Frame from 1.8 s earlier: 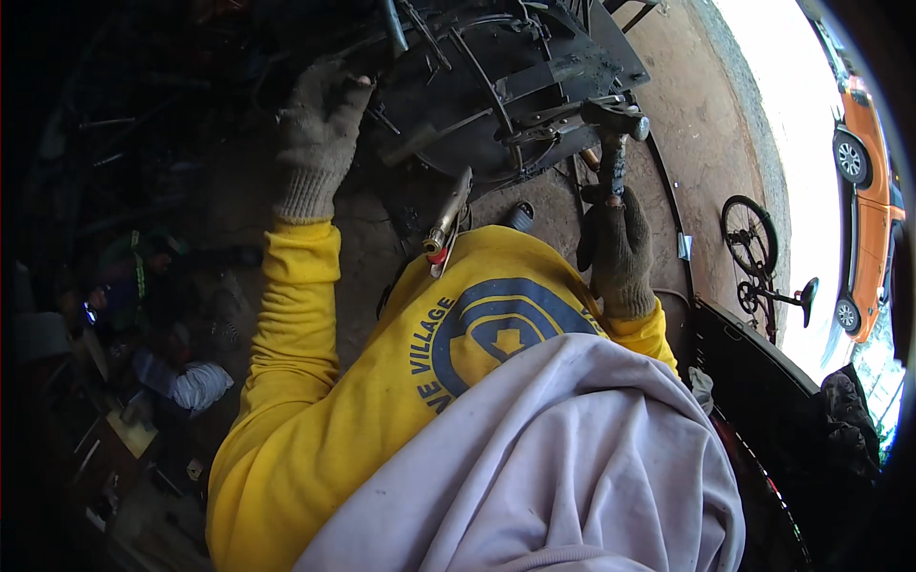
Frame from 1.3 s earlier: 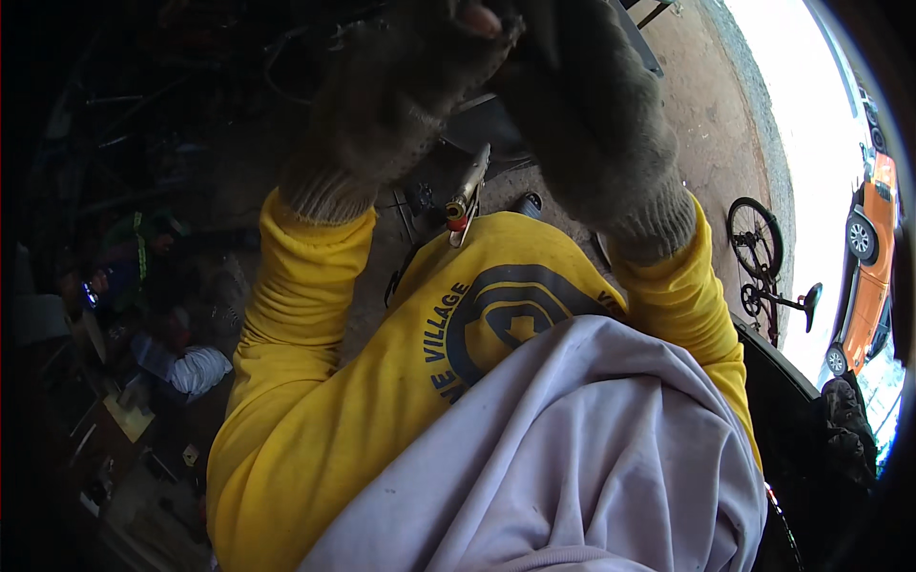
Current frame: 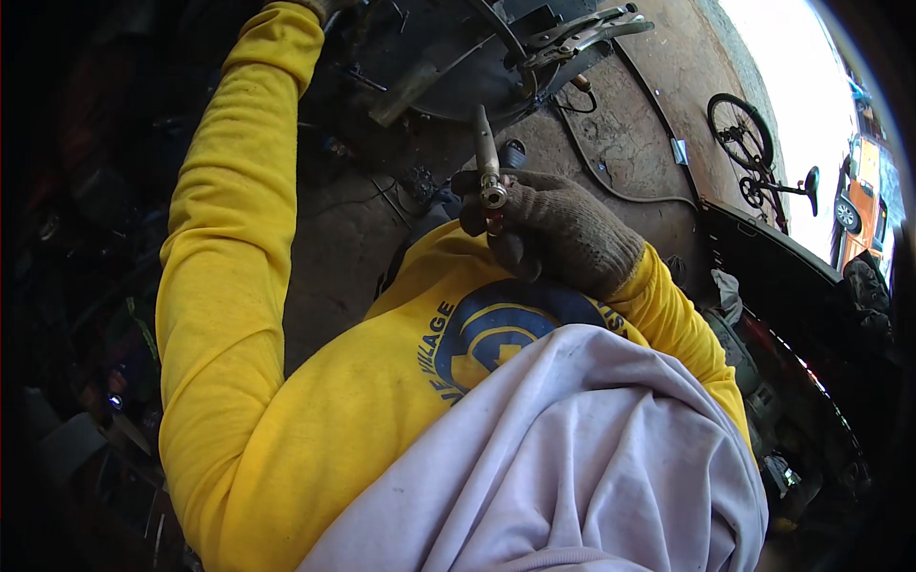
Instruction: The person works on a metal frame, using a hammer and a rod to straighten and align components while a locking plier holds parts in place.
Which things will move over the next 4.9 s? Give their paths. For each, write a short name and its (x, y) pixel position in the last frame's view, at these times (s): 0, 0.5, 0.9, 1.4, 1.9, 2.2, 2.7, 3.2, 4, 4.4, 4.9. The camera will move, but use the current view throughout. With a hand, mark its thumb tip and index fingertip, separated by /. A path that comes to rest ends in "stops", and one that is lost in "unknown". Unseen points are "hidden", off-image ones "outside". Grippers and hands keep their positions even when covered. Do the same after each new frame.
locking pliers with red trim: (488, 172) (482, 167) (492, 148) (581, 115) outside outside outside outside outside outside outside
left hand: outside (370, 54)/(365, 32) (508, 124)/(519, 81) (541, 151)/(573, 48) (640, 15)/outside outside outside outside outside outside outside
right hand: (493, 179)/(469, 211) (479, 245)/(456, 225) (496, 239)/(471, 195) (603, 236)/(548, 194) outside outside outside outside outside outside outside

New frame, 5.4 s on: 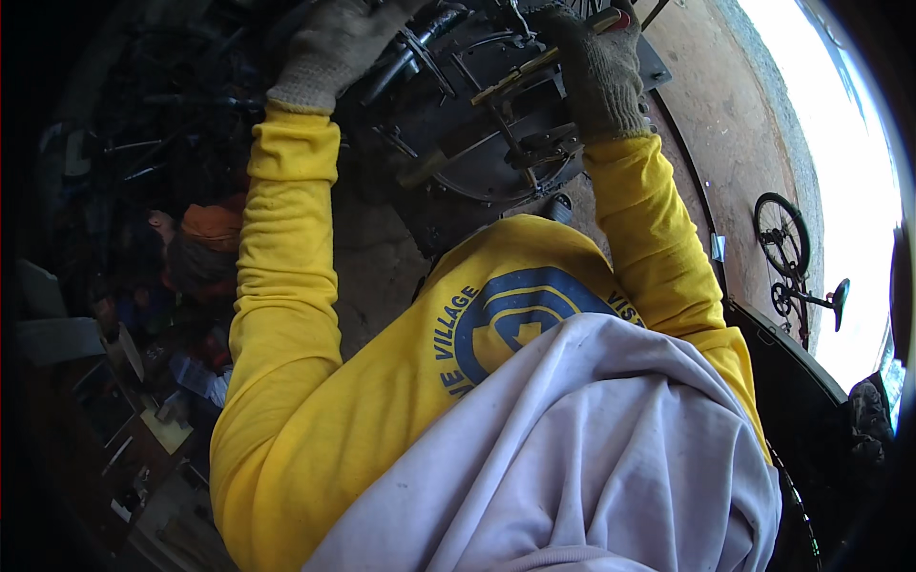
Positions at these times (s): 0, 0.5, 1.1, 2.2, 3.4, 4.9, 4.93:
locking pliers with red trim: (541, 61) hidden hidden (603, 34) (618, 21) (547, 57) (544, 57)
left hand: outside (593, 83)/(582, 71) (595, 71)/(586, 67) (577, 60)/(571, 60) (584, 63)/(581, 59) (349, 56)/(351, 47) (351, 70)/(353, 61)
right hand: (550, 40)/outside (576, 38)/(586, 15) (616, 7)/(601, 3) (608, 14)/(605, 36) (636, 12)/outside (566, 24)/outside (565, 24)/outside

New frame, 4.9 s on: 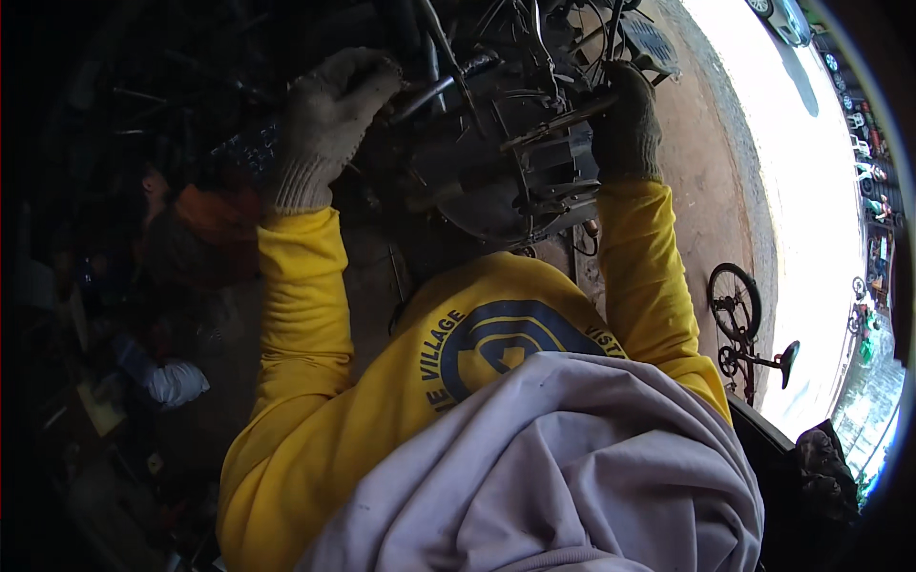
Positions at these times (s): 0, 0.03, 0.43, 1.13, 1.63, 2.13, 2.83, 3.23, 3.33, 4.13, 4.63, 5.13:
locking pliers with red trim: (564, 120) (561, 120) (561, 120) (592, 119) (568, 130) (567, 126) hidden hidden hidden (589, 117) (578, 105) (561, 88)
left hand: (411, 73)/(412, 65) (406, 87)/(407, 79) (499, 181)/(483, 139) (527, 180)/(507, 132) (589, 219)/(605, 183) (568, 235)/(587, 206) (583, 123)/(587, 118) (583, 130)/(587, 120) (585, 134)/(586, 121) (579, 131)/(582, 115) (585, 130)/(580, 114) (560, 120)/(563, 116)
right hand: (588, 95)/(605, 63) (586, 95)/(604, 62) (599, 89)/(598, 65) (635, 74)/(632, 88) (604, 92)/(610, 74) (596, 104)/(598, 74) (610, 71)/(608, 54) (603, 88)/(605, 61) (606, 80)/(605, 72) (624, 72)/(623, 79) (598, 83)/(597, 123) (589, 79)/(575, 97)

